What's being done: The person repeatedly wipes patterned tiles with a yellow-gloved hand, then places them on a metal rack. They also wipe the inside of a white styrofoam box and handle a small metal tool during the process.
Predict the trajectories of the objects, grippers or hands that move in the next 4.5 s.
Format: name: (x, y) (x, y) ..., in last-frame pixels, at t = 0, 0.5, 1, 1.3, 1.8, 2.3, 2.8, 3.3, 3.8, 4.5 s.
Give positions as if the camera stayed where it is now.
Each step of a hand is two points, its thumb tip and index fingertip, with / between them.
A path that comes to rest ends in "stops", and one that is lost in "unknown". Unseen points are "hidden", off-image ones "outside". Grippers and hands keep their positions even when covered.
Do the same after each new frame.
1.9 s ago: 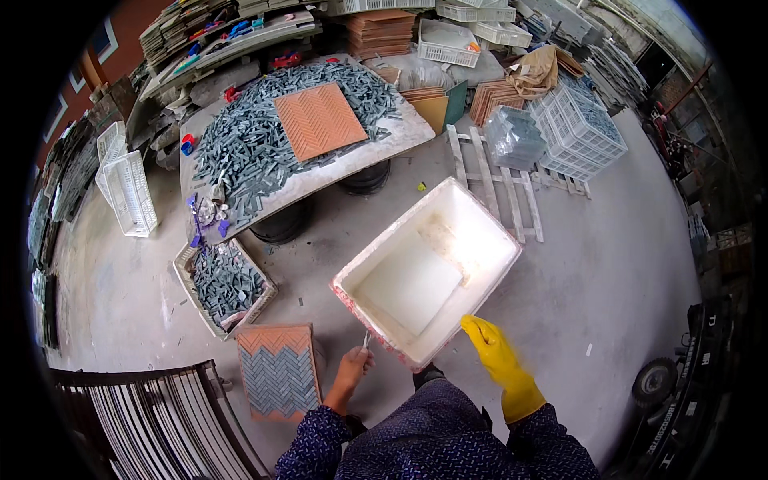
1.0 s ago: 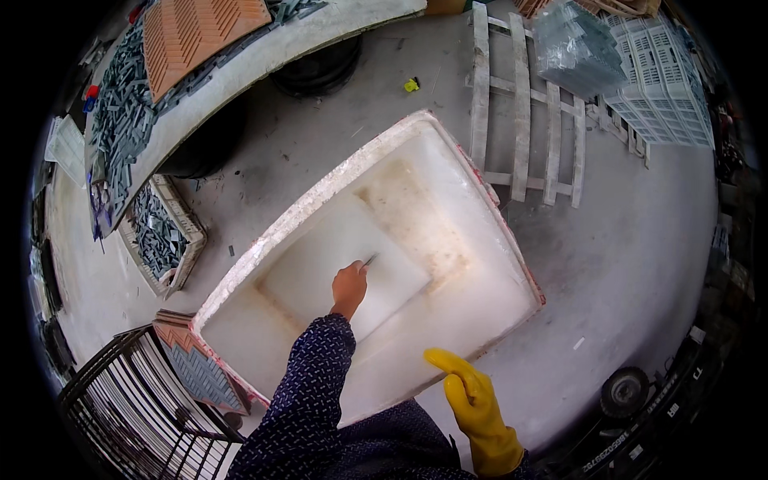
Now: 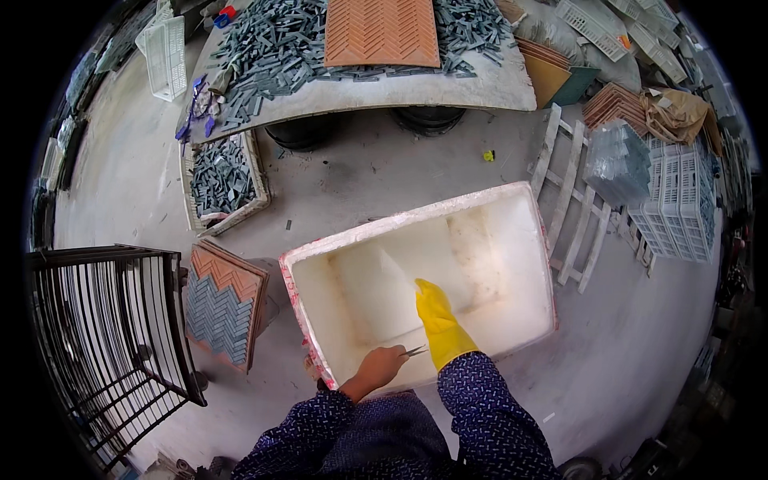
small metal tweezers: (414, 352) (290, 400) (240, 413) (248, 426) (275, 418) (301, 425) (304, 424) (304, 424) (306, 424) (268, 380)
white mesh sheet: (400, 278) (446, 367) (226, 356) (197, 339) (219, 325) (219, 326) (218, 321) (222, 318) (225, 313) (246, 305)
left hand: (407, 357)/(401, 358) (290, 408)/(291, 404) (240, 419)/(243, 415) (248, 432)/(256, 433) (273, 424)/(281, 427) (299, 431)/(308, 433) (302, 428)/(311, 433) (302, 428)/(311, 433) (305, 428)/(314, 433) (267, 377)/(275, 380)
right hand: (415, 290)/(417, 280) (480, 347)/(473, 325) (219, 345)/(226, 334) (194, 309)/(201, 311) (219, 285)/(221, 287) (215, 287)/(216, 295) (211, 286)/(213, 294) (214, 285)/(216, 291) (208, 276)/(222, 279) (228, 266)/(241, 270)

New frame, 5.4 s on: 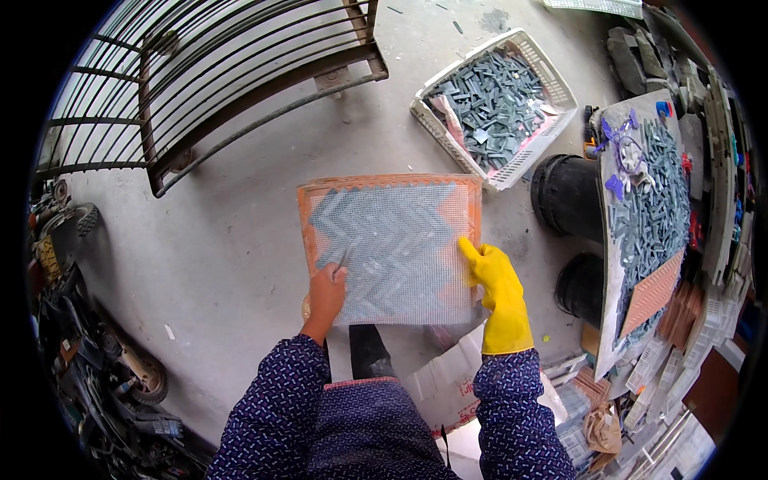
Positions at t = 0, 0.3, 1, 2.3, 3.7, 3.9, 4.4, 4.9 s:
small metal tweezers: (341, 262) (339, 263) (309, 324) (289, 363) (301, 296) (303, 296) (306, 295) hidden
left hand: (342, 268)/(340, 274) (341, 271)/(338, 275) (309, 332)/(311, 337) (288, 372)/(291, 378) (307, 300)/(309, 300) (309, 302)/(311, 301) (313, 301)/(314, 301) (319, 296)/(323, 297)
right hand: (468, 243)/(473, 254) (475, 227)/(485, 218) (431, 208)/(461, 183) (405, 265)/(421, 235) (392, 220)/(410, 190) (367, 290)/(385, 261) (412, 240)/(440, 213) (308, 270)/(321, 241)

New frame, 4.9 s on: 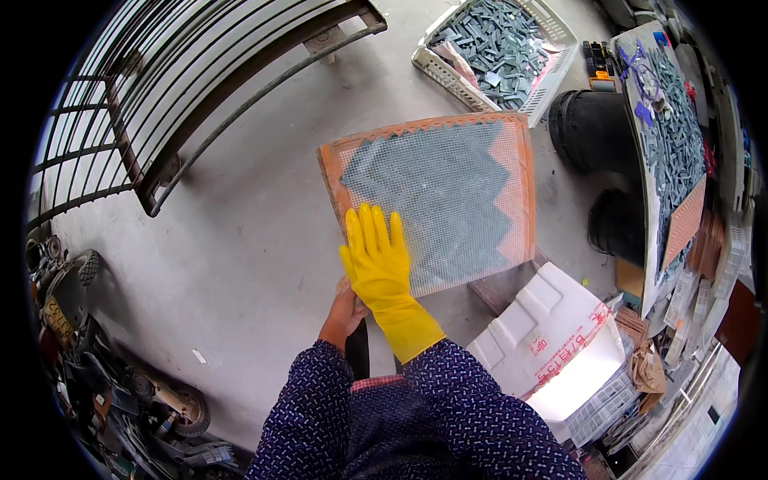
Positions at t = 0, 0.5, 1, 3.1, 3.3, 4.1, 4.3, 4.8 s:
right hand: (344, 251)/(354, 214) (396, 262)/(417, 232) (422, 243)/(445, 209) (353, 184)/(370, 147) (354, 196)/(366, 160) (405, 256)/(396, 227) (373, 210)/(362, 177) (391, 269)/(372, 246)

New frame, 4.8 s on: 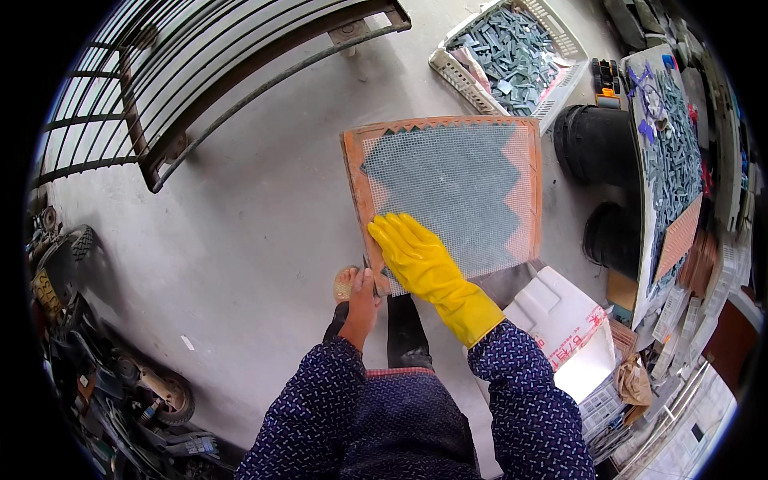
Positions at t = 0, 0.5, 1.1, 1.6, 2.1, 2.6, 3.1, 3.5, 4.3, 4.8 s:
small metal tweezers: (365, 265) (367, 265) (341, 257) (343, 246) (341, 247) (336, 247) (334, 249) (332, 254) (323, 248) hidden
left hand: (367, 272)/(375, 274) (367, 267)/(376, 272) (341, 264)/(351, 258) (355, 253)/(353, 248) (351, 253)/(352, 253) (347, 253)/(346, 252) (346, 253)/(346, 254) (343, 258)/(341, 259) (337, 250)/(337, 246) (338, 246)/(351, 241)
right hand: (400, 260)/(384, 235) (414, 254)/(418, 225) (398, 297)/(391, 273) (427, 281)/(436, 256) (412, 290)/(422, 266) (412, 289)/(423, 263) (475, 270)/(488, 247) (463, 198)/(476, 170) (457, 253)/(465, 224) (515, 328)/(520, 311)

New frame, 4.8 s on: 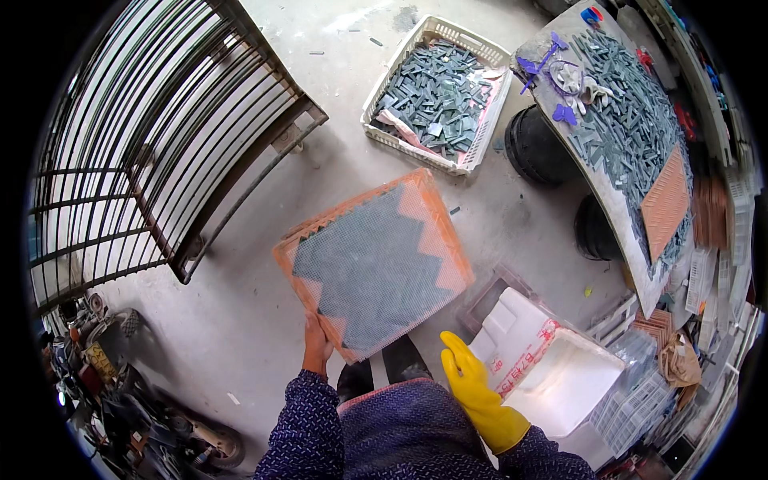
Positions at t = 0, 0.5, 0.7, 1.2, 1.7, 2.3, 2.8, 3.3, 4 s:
white mesh sheet: (377, 264) (393, 272) (370, 282) (112, 275) (54, 299) hidden hidden hidden hidden
orange tray of grey herringbone tiles: (376, 264) (390, 272) (367, 282) (115, 271) (57, 299) (37, 288) (37, 275) hidden hidden
left hand: (309, 309)/(323, 303) (342, 308)/(353, 300) (303, 336)/(322, 324) (138, 373)/(152, 370) (93, 373)/(105, 369) (44, 299)/(48, 299) unknown
right hand: (447, 354)/(450, 339) (499, 343)/(496, 329) (528, 329)/(525, 311) (564, 390)/(591, 369) (507, 407)/(533, 371) (470, 449)/(493, 407) (410, 409)/(425, 372) (429, 426)/(445, 406) (542, 380)/(543, 373)

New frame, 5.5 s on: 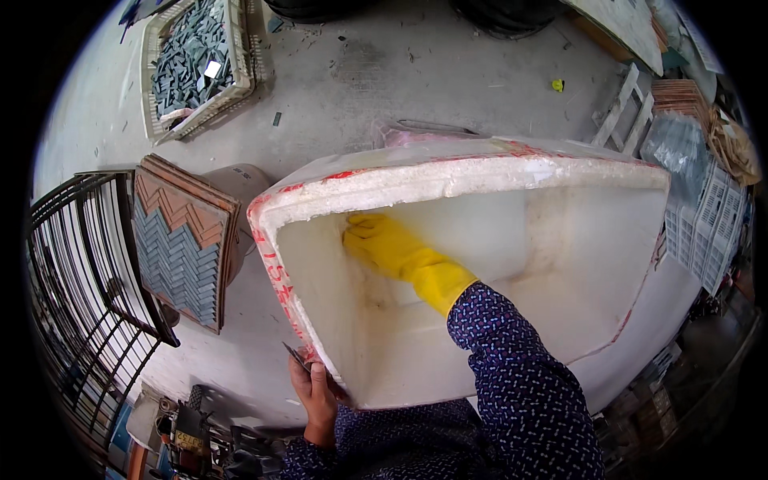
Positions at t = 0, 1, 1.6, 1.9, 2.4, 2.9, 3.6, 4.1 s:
small metal tweezers: (296, 358) (306, 355) (297, 361) (297, 366) (296, 364) (285, 365) (278, 362) (275, 364)
left hand: (316, 362)/(306, 344) (324, 357)/(317, 346) (316, 361)/(307, 347) (317, 366)/(306, 353) (315, 362)/(307, 352) (301, 361)/(289, 347) (295, 358)/(283, 343) (294, 361)/(288, 346)
right hand: (361, 246)/(349, 234) (409, 288)/(394, 278) (396, 262)/(386, 235) (450, 265)/(436, 240) (419, 292)/(400, 277) (415, 260)/(399, 236) (410, 254)/(401, 224) (521, 144)/(539, 134)

